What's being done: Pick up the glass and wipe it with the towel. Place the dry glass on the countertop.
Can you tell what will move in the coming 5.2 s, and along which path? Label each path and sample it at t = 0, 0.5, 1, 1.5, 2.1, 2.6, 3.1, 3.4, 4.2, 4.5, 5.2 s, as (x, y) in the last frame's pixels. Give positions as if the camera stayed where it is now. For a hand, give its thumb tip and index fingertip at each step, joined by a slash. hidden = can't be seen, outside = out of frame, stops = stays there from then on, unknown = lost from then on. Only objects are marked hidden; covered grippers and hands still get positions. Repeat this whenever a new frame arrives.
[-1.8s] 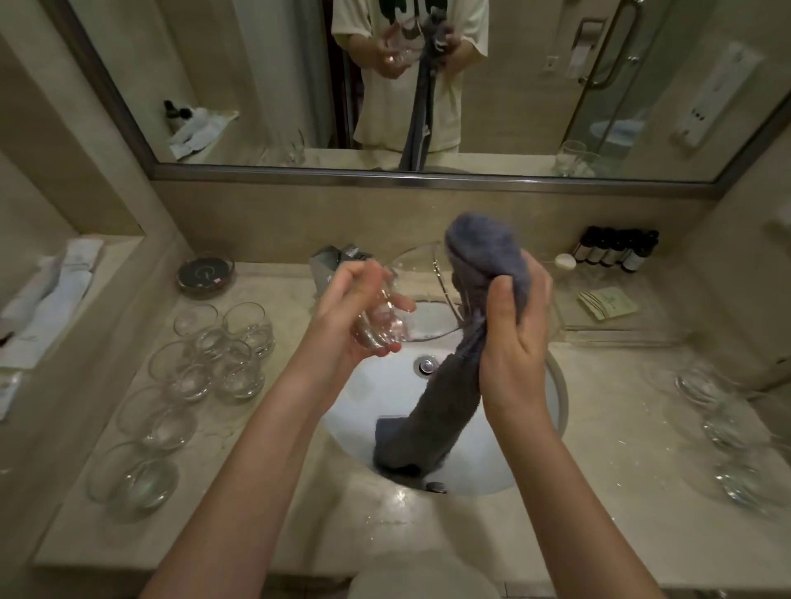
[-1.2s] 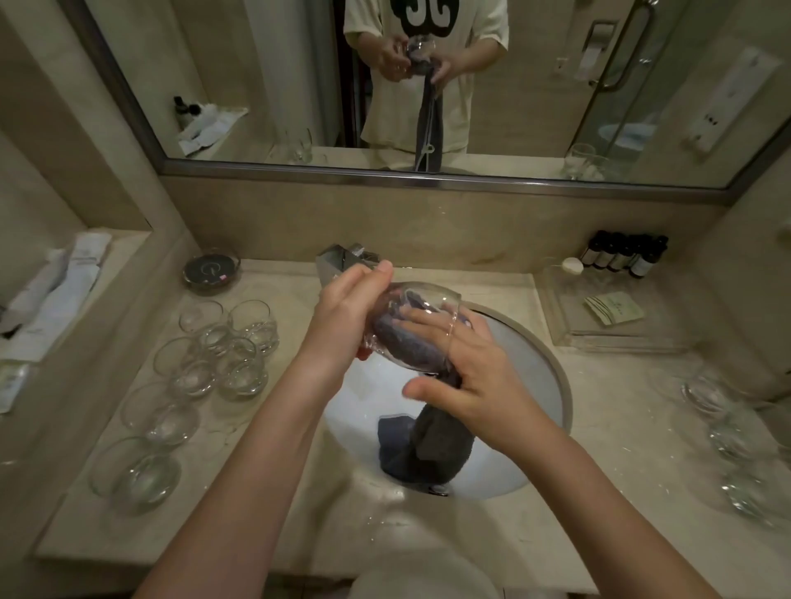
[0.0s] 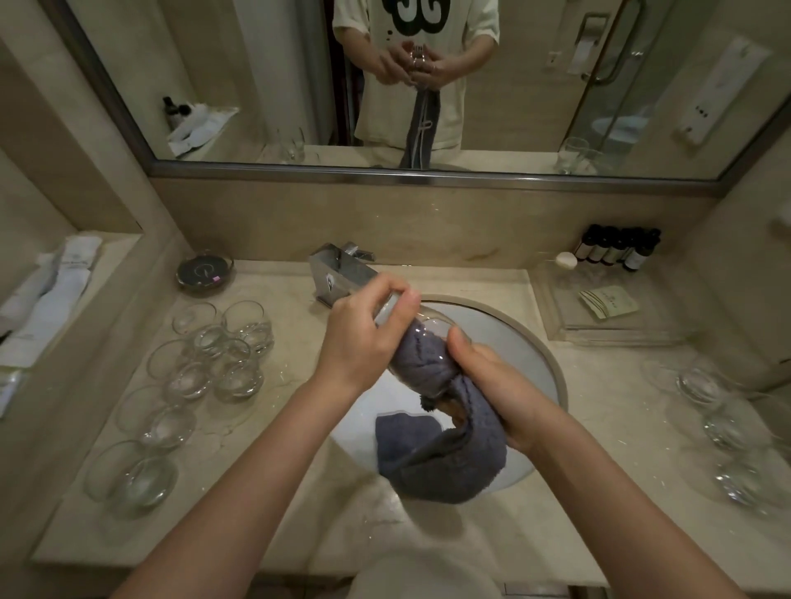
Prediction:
gray-blue towel: (460, 445) (458, 438) (453, 438) (437, 447) (397, 459) (373, 442) (337, 459) (321, 436) (318, 442) (322, 443) (328, 448)
clear drinking glass: (418, 343) (423, 350) (421, 363) (410, 355) (356, 377) (296, 395) (239, 432) (214, 419) (224, 416) (228, 411) (215, 412)
left hand: (416, 287)/(418, 305) (409, 315)/(414, 313) (394, 324)/(405, 328) (379, 298)/(402, 323) (348, 313)/(362, 349) (334, 374)/(332, 349) (265, 438)/(295, 387) (240, 438)/(253, 372) (260, 444)/(228, 389) (269, 440)/(226, 386) (245, 439)/(226, 377)
right hand: (438, 322)/(399, 357) (455, 313)/(417, 367) (444, 322)/(407, 367) (436, 343)/(392, 349) (364, 372)/(354, 377) (349, 336)/(322, 375) (283, 365)/(262, 399) (314, 341)/(278, 364) (331, 366)/(301, 386) (340, 369)/(306, 389) (346, 376)/(309, 395)

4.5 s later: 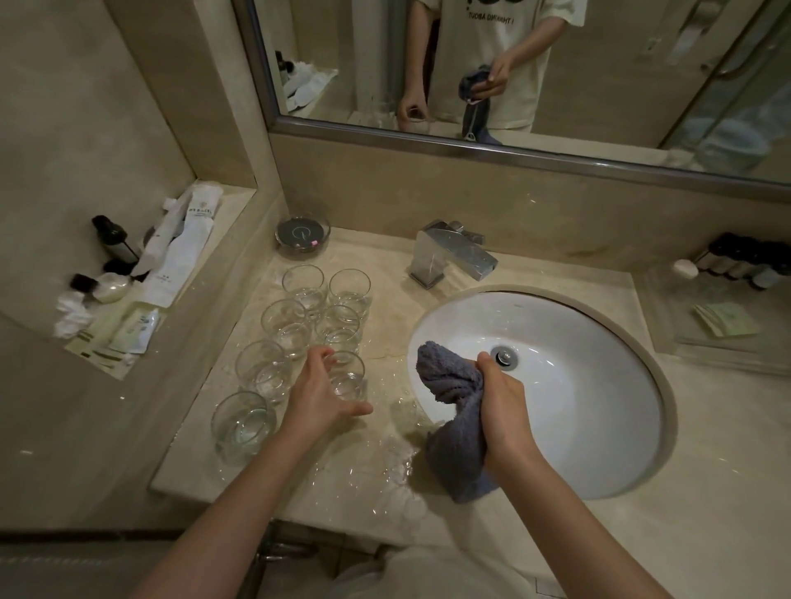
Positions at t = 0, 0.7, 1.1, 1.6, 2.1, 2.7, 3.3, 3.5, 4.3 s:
gray-blue towel: (460, 426) (467, 432) (460, 434) (458, 433) (538, 438) (731, 526) (768, 523) (772, 519) (787, 471)
clear drinking glass: (345, 378) (333, 376) (327, 374) (323, 377) (321, 388) stops
clear drinking glass: outside outside outside outside outside outside outside outside (741, 355)
left hand: (374, 412)/(332, 352) (349, 406)/(336, 343) (341, 393)/(327, 346) (340, 377)/(319, 342) (457, 340)/(449, 322) outside outside outside outside/(759, 314)
right hand: (479, 354)/(446, 369) (486, 362)/(451, 376) (480, 363)/(446, 375) (476, 364)/(443, 380) (596, 371)/(563, 383) outside outside outside outside

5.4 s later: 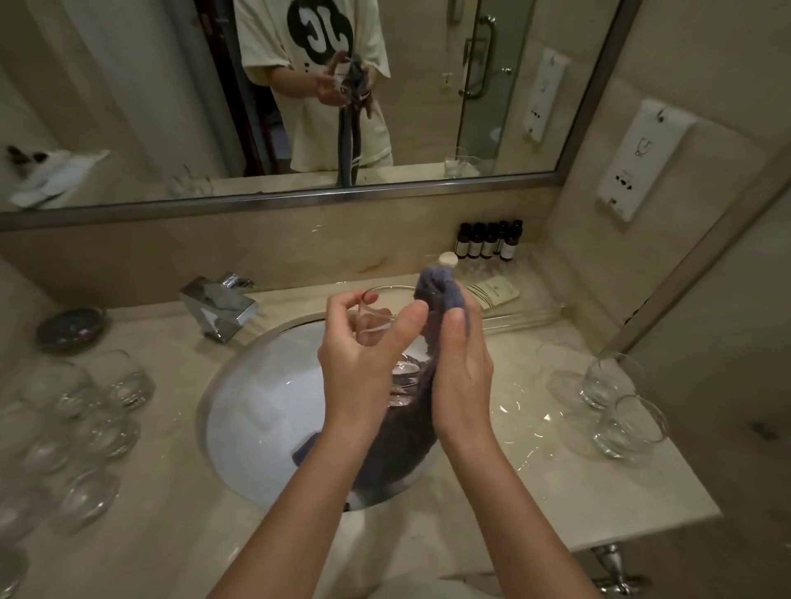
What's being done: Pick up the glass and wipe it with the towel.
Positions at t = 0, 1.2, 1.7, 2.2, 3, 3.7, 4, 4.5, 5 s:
gray-blue towel: (408, 426) (416, 413) (421, 409) (442, 392) (421, 447) (415, 459) (439, 457) (430, 459) (410, 450)
clear drinking glass: (393, 346) (418, 330) (409, 324) (397, 346) (390, 343) (415, 353) (418, 343) (400, 353) (383, 355)
left hand: (424, 311)/(388, 292) (451, 333)/(412, 293) (451, 321)/(405, 291) (380, 308)/(393, 324) (349, 271)/(376, 303) (392, 270)/(402, 312) (390, 289)/(393, 296) (370, 306)/(381, 312) (347, 296)/(353, 316)
right hand: (454, 308)/(435, 275) (477, 299)/(451, 289) (486, 302)/(470, 277) (492, 292)/(484, 283) (385, 379)/(361, 339) (386, 397)/(370, 346) (407, 396)/(380, 367) (395, 406)/(369, 383) (358, 363)/(339, 364)

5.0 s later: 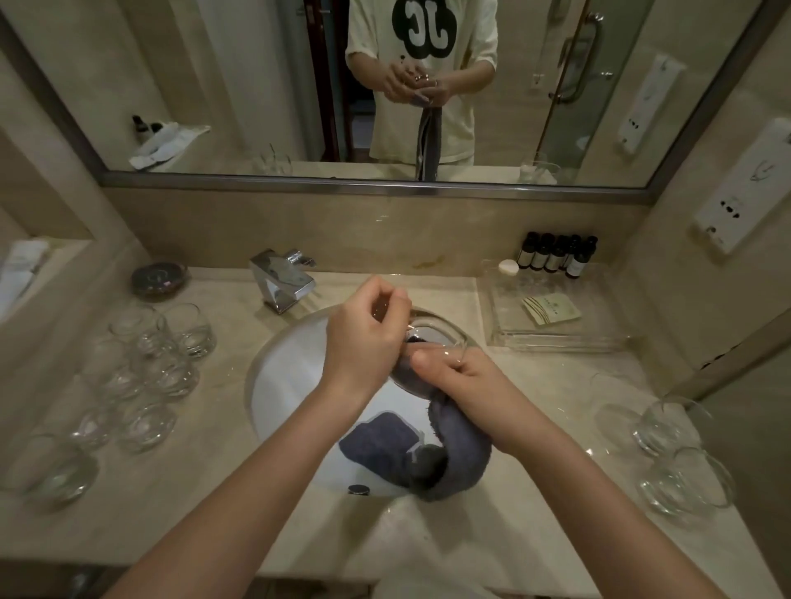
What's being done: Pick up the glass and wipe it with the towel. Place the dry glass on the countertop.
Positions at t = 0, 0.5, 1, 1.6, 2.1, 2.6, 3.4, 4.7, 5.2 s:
gray-blue towel: (439, 451) (367, 445) (275, 427) (216, 441) (192, 460) (199, 471) (209, 479) (517, 523) (561, 533)
clear drinking glass: (426, 352) (357, 353) (260, 355) (159, 424) (107, 482) (112, 477) (125, 468) hidden hidden
left hand: (401, 288)/(403, 308) (351, 292)/(350, 319) (252, 289)/(257, 319) (168, 394)/(191, 379) (83, 484)/(134, 426) (127, 485)/(89, 444) (142, 479)/(97, 445) (610, 424)/(604, 388) (709, 506)/(689, 447)
right hand: (401, 355)/(382, 353) (324, 367)/(319, 382) (233, 334)/(211, 363) (148, 366)/(164, 422) (148, 378)/(130, 421) (184, 395)/(157, 438) (201, 403)/(172, 447) (640, 489)/(601, 476) (670, 515)/(642, 502)

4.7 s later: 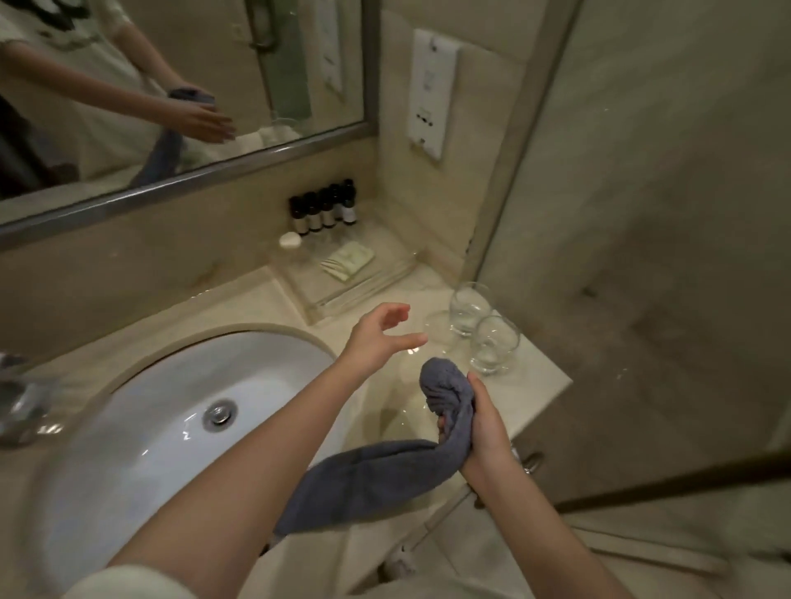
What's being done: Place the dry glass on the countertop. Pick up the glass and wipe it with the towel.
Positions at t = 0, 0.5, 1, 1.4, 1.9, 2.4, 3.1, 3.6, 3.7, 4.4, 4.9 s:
gray-blue towel: (402, 467) (435, 447) (436, 449) (427, 451) (378, 441) (337, 463) (232, 513) outside outside outside outside
clear drinking glass: (494, 343) (499, 337) (501, 341) (453, 301) (364, 371) (321, 392) (166, 467) outside outside outside outside
left hand: (426, 339)/(411, 310) (510, 352)/(484, 317) (513, 359)/(484, 315) (469, 310)/(433, 281) (350, 338)/(358, 346) (301, 340)/(330, 338) (146, 372)/(216, 369) outside/(2, 511) outside outside outside
right hand: (466, 374)/(441, 382) (492, 376)/(473, 381) (488, 382)/(460, 385) (485, 374)/(461, 383) (400, 334)/(390, 320) (341, 332)/(353, 305) (244, 371)/(242, 334) (16, 451)/(8, 422) outside outside outside

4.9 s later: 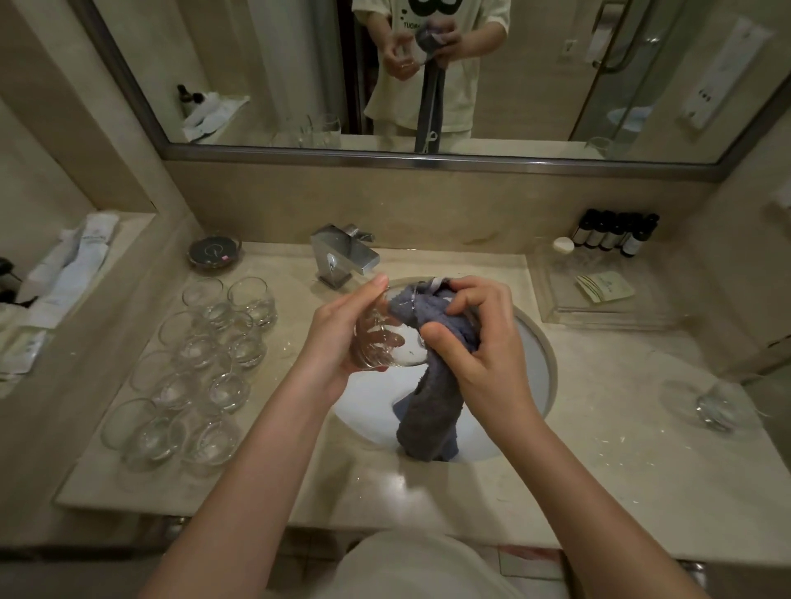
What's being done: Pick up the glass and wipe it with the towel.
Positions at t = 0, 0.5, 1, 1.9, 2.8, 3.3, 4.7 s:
gray-blue towel: (433, 383) (457, 399) (469, 396) (461, 378) (441, 386) (439, 397) (395, 372)
clear drinking glass: (393, 327) (420, 331) (436, 324) (441, 309) (428, 316) (410, 338) (294, 339)
left hand: (392, 275)/(401, 296) (416, 292)/(420, 319) (427, 280)/(428, 303) (439, 278)/(430, 279) (406, 257)/(409, 282) (399, 279)/(407, 308) (318, 358)/(297, 312)
right hand: (426, 324)/(444, 309) (430, 347)/(426, 332) (432, 371)/(425, 332) (444, 327)/(429, 328) (413, 348)/(411, 330) (404, 366)/(433, 372) (384, 319)/(387, 323)

